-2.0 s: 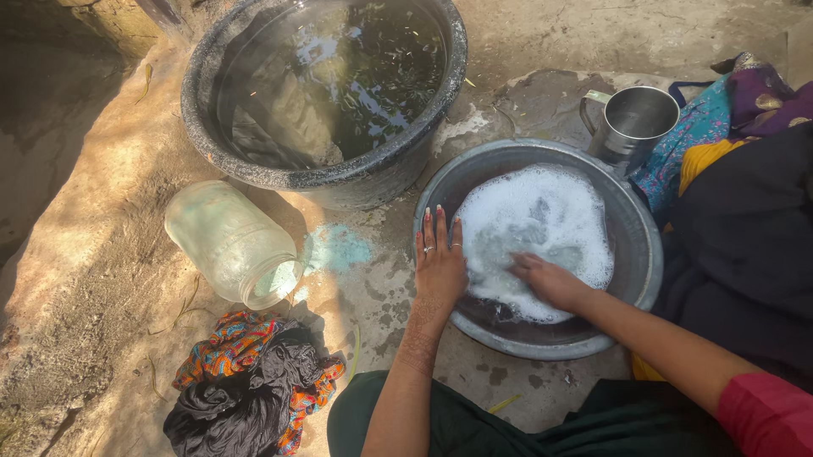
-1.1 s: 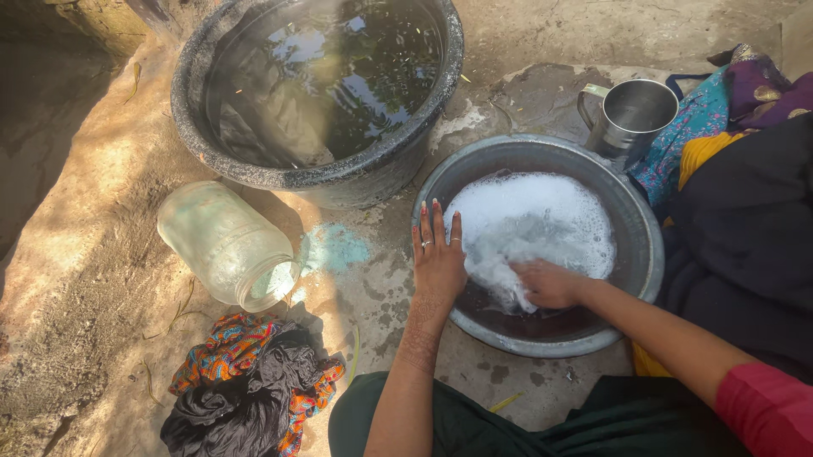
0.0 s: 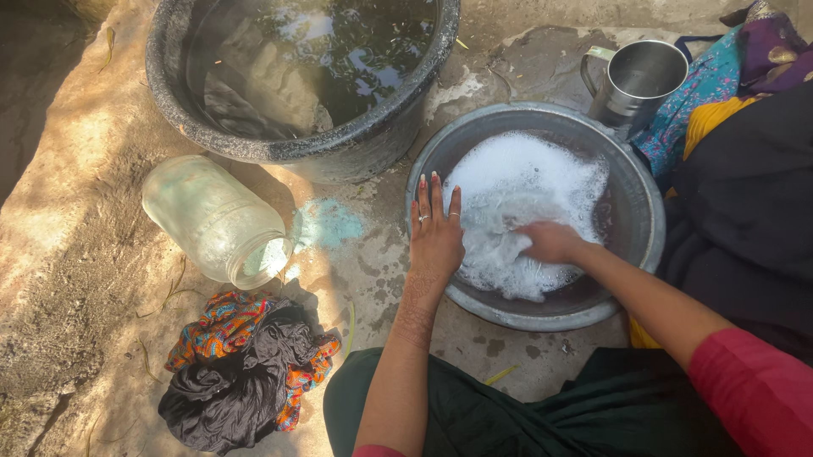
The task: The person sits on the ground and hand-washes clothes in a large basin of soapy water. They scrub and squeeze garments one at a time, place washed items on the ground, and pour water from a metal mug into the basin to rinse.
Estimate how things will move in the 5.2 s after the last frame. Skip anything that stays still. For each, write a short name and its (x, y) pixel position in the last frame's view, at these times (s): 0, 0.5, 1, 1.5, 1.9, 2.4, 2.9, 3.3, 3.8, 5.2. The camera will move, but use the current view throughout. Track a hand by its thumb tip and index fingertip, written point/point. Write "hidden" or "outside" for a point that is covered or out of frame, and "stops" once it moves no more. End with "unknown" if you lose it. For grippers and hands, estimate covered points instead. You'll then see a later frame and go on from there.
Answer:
black garment: (750, 203) (750, 203) (750, 203) (750, 203) outside outside (625, 150) (573, 209) (523, 207) (518, 226)
left hand: (459, 231)/(456, 188) (464, 232)/(457, 188) (464, 230)/(460, 188) (597, 217)/(594, 160) (784, 198)/(780, 112) (652, 93)/(634, 66) (562, 85)/(542, 20) (494, 170)/(510, 143) (497, 255)/(508, 233) (461, 201)/(451, 160)
right hand: (515, 260)/(503, 236) (526, 248)/(517, 224) (524, 247)/(518, 223) (621, 197)/(605, 166) outside (786, 122)/outside (691, 83)/(679, 33) (595, 162)/(569, 105) (543, 237)/(540, 214) (523, 183)/(509, 192)

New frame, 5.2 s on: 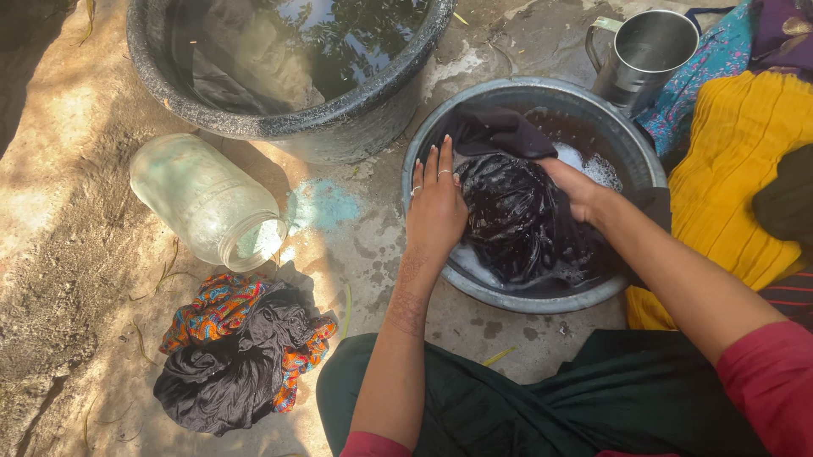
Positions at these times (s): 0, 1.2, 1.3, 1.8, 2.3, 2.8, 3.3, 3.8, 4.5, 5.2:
black garment: (514, 209) (546, 176) (542, 181) (527, 198) (540, 178) (532, 198) (522, 199) (529, 198) (533, 200) (544, 167)
left hand: (455, 184)/(445, 139) (484, 193)/(471, 169) (481, 203)/(470, 175) (485, 175)/(465, 155) (488, 200)/(477, 167) (479, 186)/(462, 156) (479, 200)/(472, 168) (500, 205)/(468, 158) (512, 225)/(503, 194) (518, 182)/(514, 144)
right hand: (520, 164)/(506, 174) (500, 238)/(495, 176) (501, 253)/(486, 198) (524, 168)/(524, 163) (501, 222)/(500, 171) (549, 166)/(535, 160) (503, 226)/(500, 178) (538, 145)/(527, 141) (517, 200)/(521, 171) (579, 145)/(574, 136)

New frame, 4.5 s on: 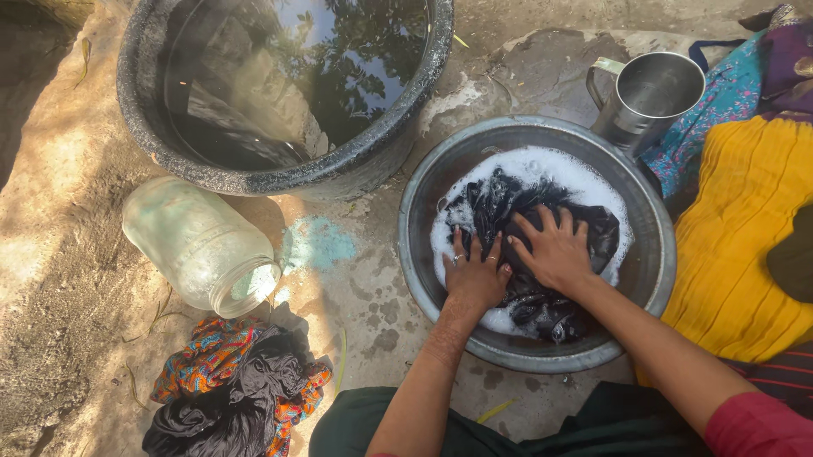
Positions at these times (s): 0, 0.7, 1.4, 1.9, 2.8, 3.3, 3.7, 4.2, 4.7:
black garment: (527, 241) (535, 216) (513, 262) (525, 232) (525, 252) (596, 235) (557, 221) (526, 248) (520, 247)
left hand: (507, 266)/(497, 233) (509, 231)/(505, 193) (499, 247)/(477, 224) (494, 207)/(479, 200) (537, 287)/(505, 217) (571, 313)/(551, 234) (527, 250)/(507, 183) (505, 218)/(502, 205) (515, 222)/(497, 203)
right hand: (511, 241)/(514, 210) (572, 189)/(566, 180) (509, 228)/(524, 226) (542, 179)/(537, 188) (522, 230)/(527, 221) (643, 144)/(633, 141) (622, 176)/(608, 180) (547, 244)/(510, 197) (502, 272)/(505, 256)

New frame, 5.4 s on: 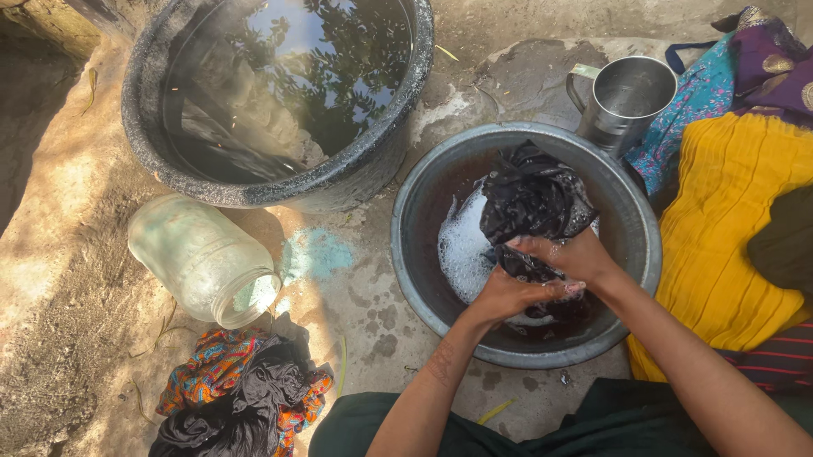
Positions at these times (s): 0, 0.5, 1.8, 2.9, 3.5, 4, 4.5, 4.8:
black garment: (533, 216) (498, 199) (445, 187) (495, 196) (496, 222) (503, 265) (509, 289) (516, 296)
left hand: (559, 286)/(548, 249) (529, 260)/(512, 228) (501, 225)/(479, 204) (526, 262)/(529, 242) (476, 212)/(402, 198) (481, 228)/(495, 233) (491, 261)/(486, 246) (496, 275)/(490, 251)
right hand: (523, 244)/(525, 209) (517, 288)/(498, 261) (533, 210)/(497, 206) (559, 219)/(523, 211) (537, 219)/(522, 230) (513, 232)/(523, 215) (509, 248)/(518, 241) (522, 245)/(521, 259)

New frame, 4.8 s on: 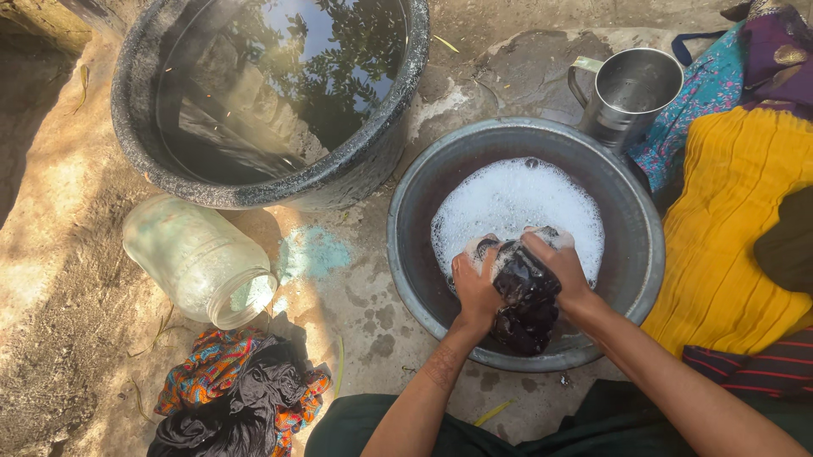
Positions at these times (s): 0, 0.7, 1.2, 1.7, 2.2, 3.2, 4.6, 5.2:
black garment: (521, 292) (529, 256) (529, 263) (423, 256) (185, 381) (231, 433) stops
yellow garment: (727, 228) (727, 228) (727, 228) (727, 228) (727, 228) (727, 228) (706, 191) outside
left hand: (501, 271)/(494, 246) (476, 229)/(528, 223) (475, 230)/(493, 241) (357, 213)/(361, 200) (91, 372)/(103, 374) (477, 241)/(429, 188) (690, 275)/(674, 204) (752, 280)/(654, 180)
right hand: (527, 240)/(526, 255) (559, 216)/(565, 227) (545, 235)/(543, 246) (467, 216)/(430, 221) (187, 423)/(178, 358) (474, 231)/(493, 173) (705, 205)/(730, 137) outside

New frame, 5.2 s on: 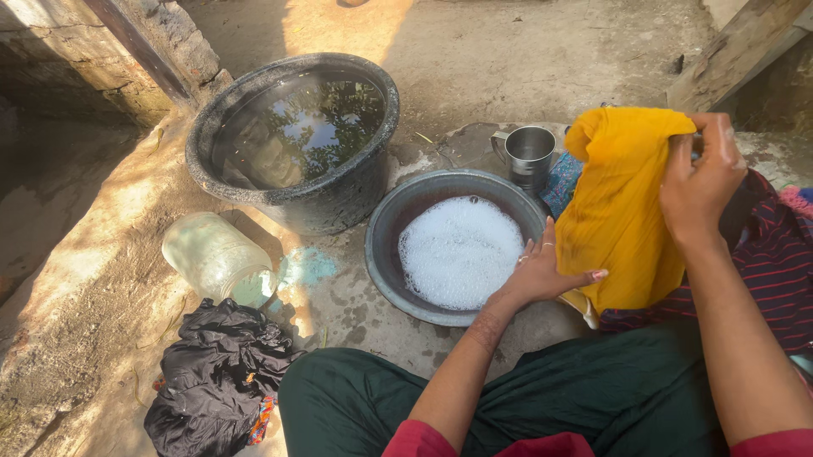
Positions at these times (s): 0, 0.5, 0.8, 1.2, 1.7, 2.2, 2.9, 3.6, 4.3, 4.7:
yellow garment: (622, 209) (499, 190) (458, 255) (476, 262) (484, 272) (489, 258) (475, 276) (478, 261) (477, 282) (448, 267)
left hand: (600, 279)/(545, 219) (456, 205)/(443, 168) (446, 296)/(432, 252) (444, 291)/(427, 255) (425, 255)/(412, 238) (455, 272)/(435, 250) (442, 272)/(429, 249) (425, 242)/(435, 249) (431, 253)/(433, 254) (412, 246)/(433, 250)
right hand: (675, 133)/(676, 134) (552, 110)/(560, 108) (467, 273)/(459, 231) (476, 306)/(470, 283) (485, 245)/(487, 250) (461, 284)/(464, 267) (450, 274)/(451, 249) (495, 206)/(487, 213) (455, 255)/(458, 239) (487, 301)/(476, 289)

